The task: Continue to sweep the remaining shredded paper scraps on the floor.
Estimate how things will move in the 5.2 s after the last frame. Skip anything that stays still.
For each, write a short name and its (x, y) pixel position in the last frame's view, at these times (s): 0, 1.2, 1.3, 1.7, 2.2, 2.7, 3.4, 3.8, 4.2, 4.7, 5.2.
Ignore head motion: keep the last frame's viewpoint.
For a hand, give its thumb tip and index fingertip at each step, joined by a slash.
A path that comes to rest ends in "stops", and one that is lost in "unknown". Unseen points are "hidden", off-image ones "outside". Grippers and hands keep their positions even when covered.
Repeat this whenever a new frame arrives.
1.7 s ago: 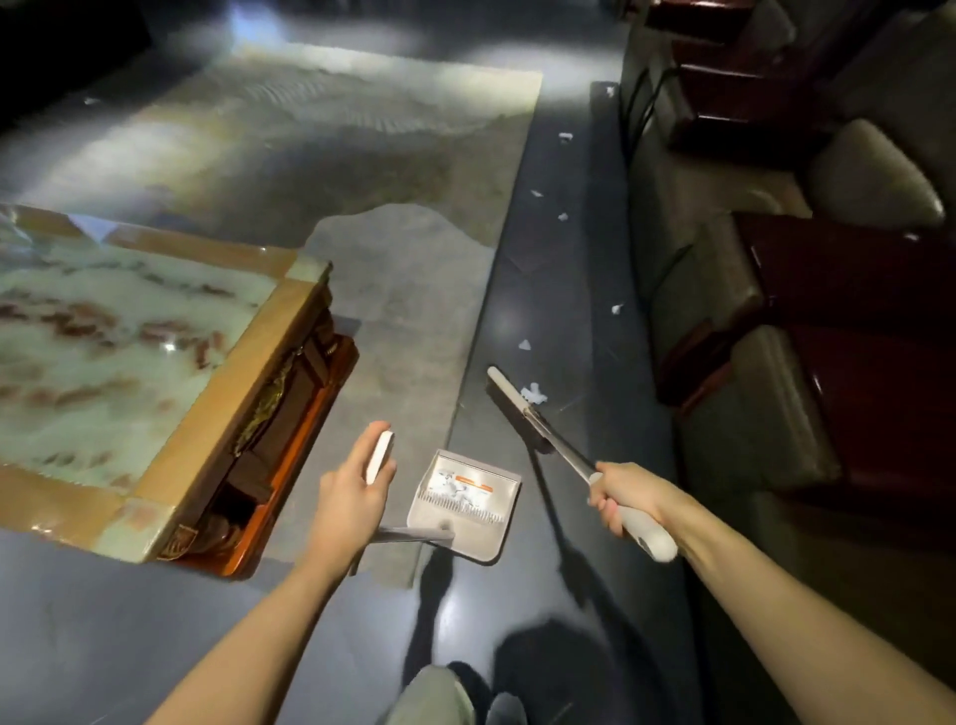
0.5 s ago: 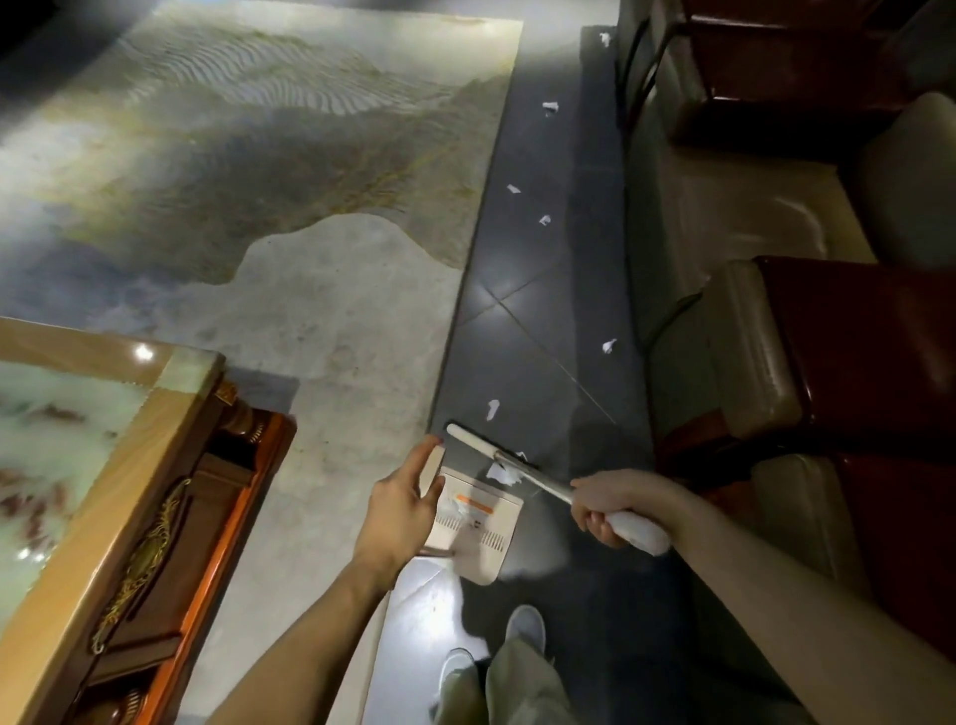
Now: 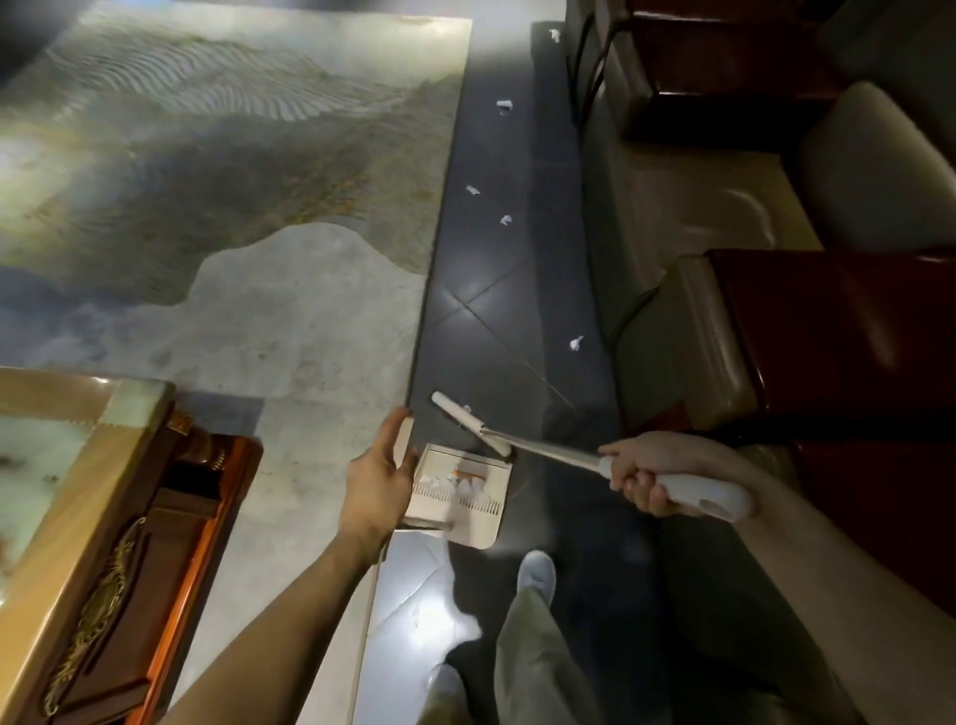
broom with white handle: (556, 451) (546, 369) (535, 392) (541, 335) (549, 165) (555, 66) (536, 49) (548, 24) outside outside (507, 63)
long-handled beige dustpan: (456, 498) (484, 380) (477, 391) (465, 366) (498, 186) (501, 77) (516, 35) (511, 35) (511, 8) (500, 1) (460, 66)
small white paper scrap: (575, 344) (465, 410) (460, 415) hidden hidden hidden hidden hidden hidden hidden hidden
left hand: (422, 443)/(411, 402) (444, 339)/(433, 310) (442, 337)/(430, 308) (432, 325)/(424, 289) (464, 153)/(452, 132) (476, 49)/(468, 38) (493, 19)/(483, 11) (493, 12)/(485, 3) outside outside (415, 47)/(404, 36)
right hand: (607, 478)/(591, 469) (593, 394)/(568, 375) (588, 410)/(562, 397) (602, 347)/(580, 348) (583, 178)/(572, 183) (573, 73)/(567, 80) (556, 49)/(547, 60) (581, 7)/(571, 28) outside outside/(553, 8) (528, 73)/(520, 80)

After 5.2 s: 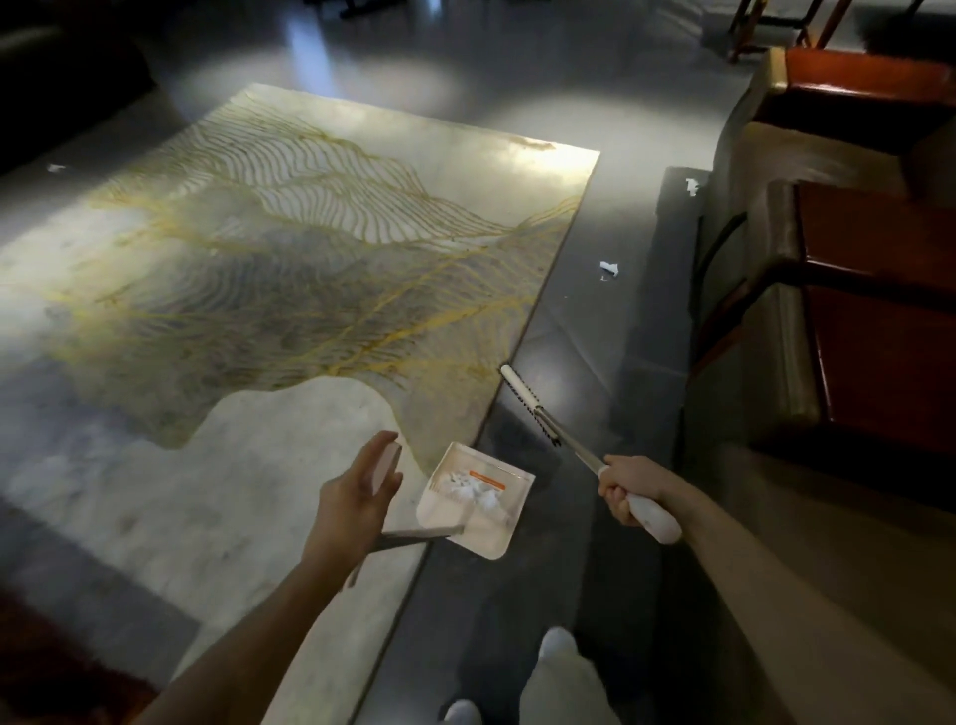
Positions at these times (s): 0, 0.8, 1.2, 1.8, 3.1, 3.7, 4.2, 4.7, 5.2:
broom with white handle: (574, 445) (474, 476) (440, 501) (528, 386) (432, 500) (425, 496) (432, 473) (549, 335) (659, 174)
long-handled beige dustpan: (472, 504) (370, 509) (369, 495) (435, 424) (362, 509) (358, 520) (356, 518) (466, 335) (587, 207)
left hand: (400, 467)/(393, 429) (333, 461)/(331, 424) (356, 427)/(357, 393) (399, 379)/(398, 347) (328, 435)/(324, 398) (329, 448)/(326, 409) (312, 456)/(308, 418) (423, 311)/(414, 285) (556, 184)/(550, 164)
right hand: (603, 488)/(589, 476) (503, 523)/(495, 510) (484, 531)/(477, 518) (570, 415)/(561, 404) (471, 524)/(468, 524) (450, 536)/(446, 524) (480, 506)/(471, 480) (598, 358)/(582, 355) (685, 198)/(675, 188)

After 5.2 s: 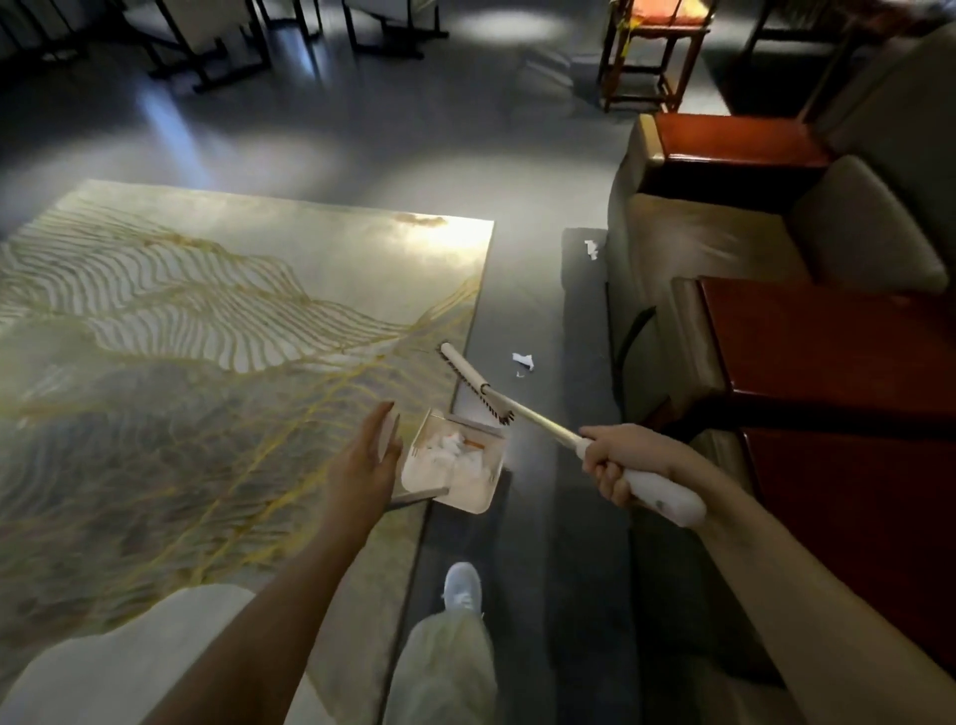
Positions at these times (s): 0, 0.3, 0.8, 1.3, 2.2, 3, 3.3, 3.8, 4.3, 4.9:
broom with white handle: (544, 423) (556, 314) (564, 270) (560, 269) (603, 125) (591, 110) (592, 80) (577, 22) (517, 9) outside
long-handled beige dustpan: (453, 465) (489, 360) (504, 303) (503, 285) (560, 133) (564, 102) (567, 101) (561, 51) (509, 13) outside
long white paper scrap: (592, 250) (592, 250) (592, 250) (592, 250) (592, 250) (582, 98) hidden hidden hidden hidden
left hand: (400, 440)/(389, 405) (449, 323)/(442, 299) (483, 287)/(473, 267) (483, 256)/(478, 239) (539, 114)/(537, 105) (557, 86)/(557, 78) (554, 84)/(555, 77) (536, 35)/(530, 27) (486, 0)/outside outside
right hand: (586, 465)/(570, 445) (578, 344)/(568, 330) (584, 285)/(577, 287) (604, 257)/(588, 276) (617, 136)/(610, 139) (599, 118)/(595, 119) (609, 81)/(605, 74) (589, 34)/(586, 27) (533, 16)/(524, 22) outside

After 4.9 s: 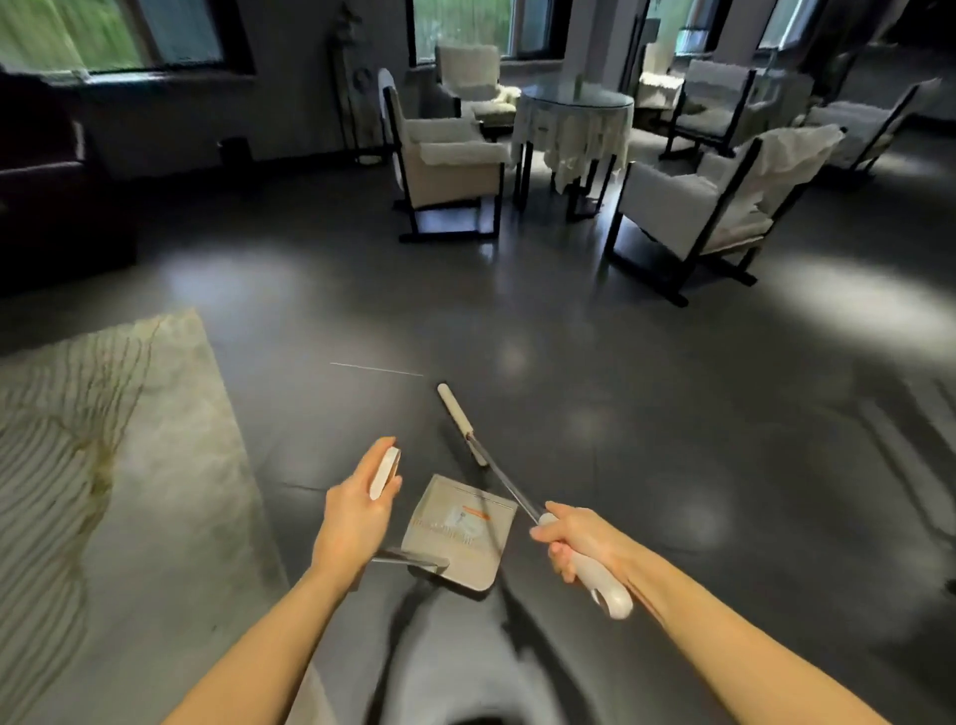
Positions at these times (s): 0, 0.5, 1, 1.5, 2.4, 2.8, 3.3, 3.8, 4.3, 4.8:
broom with white handle: (512, 490) (406, 274) (353, 180) (263, 143) (38, 132) outside outside outside outside outside
long-handled beige dustpan: (457, 534) (391, 315) (328, 206) (261, 162) (30, 139) outside outside outside outside outside
left hand: (396, 478)/(397, 442) (342, 282)/(330, 267) (299, 184)/(286, 174) (219, 147)/(208, 137) outside outside outside outside outside outside
right hand: (539, 543)/(543, 503) (428, 292)/(425, 284) (367, 193)/(362, 190) (277, 151)/(272, 154) (58, 131)/(54, 139) outside outside outside outside outside

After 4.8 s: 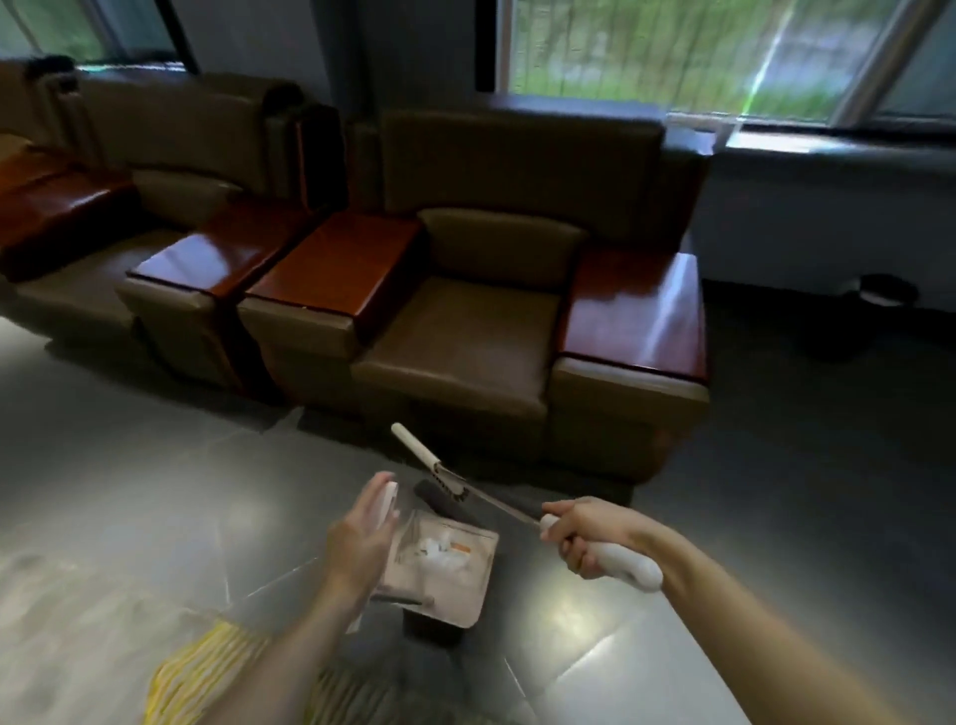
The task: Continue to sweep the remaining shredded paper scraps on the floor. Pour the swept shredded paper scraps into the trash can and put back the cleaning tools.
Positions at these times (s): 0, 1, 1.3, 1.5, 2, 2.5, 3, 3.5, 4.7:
broom with white handle: (503, 507) outside outside outside outside outside outside outside outside
long-handled beige dustpan: (438, 570) outside outside outside outside outside outside outside outside
left hand: (397, 506)/(396, 470) outside outside outside outside outside outside outside outside
right hand: (547, 540)/(533, 511) outside outside outside outside outside outside outside outside

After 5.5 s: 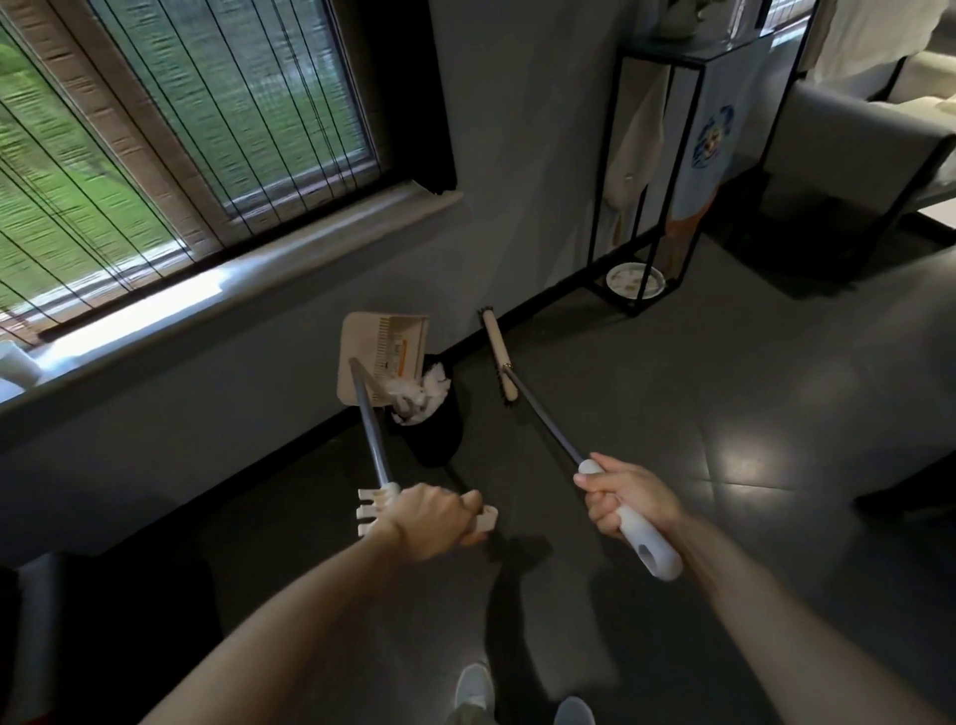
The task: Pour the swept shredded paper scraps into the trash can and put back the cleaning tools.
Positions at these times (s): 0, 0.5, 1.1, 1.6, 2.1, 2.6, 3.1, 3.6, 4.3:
broom with white handle: (550, 425) (548, 426) (551, 434) (550, 447) (521, 422) (500, 428) (490, 428) (447, 381) (494, 206)
long-handled beige dustpan: (381, 360) (406, 369) (372, 320) (391, 378) (347, 322) (305, 394) (270, 491) (394, 543) (462, 352)
left hand: (487, 523)/(467, 497) (483, 587)/(464, 556) (465, 521)/(445, 493) (456, 588)/(447, 567) (430, 498)/(414, 466) (371, 500)/(357, 470) (220, 465)/(232, 397) (301, 379)/(301, 347) (437, 293)/(443, 289)
right hand: (573, 483)/(580, 452) (571, 489)/(580, 457) (573, 494)/(580, 464) (573, 507)/(580, 475) (541, 474)/(549, 444) (522, 466)/(535, 449) (518, 462)/(535, 452) (479, 400)/(483, 398) (575, 91)/(520, 150)

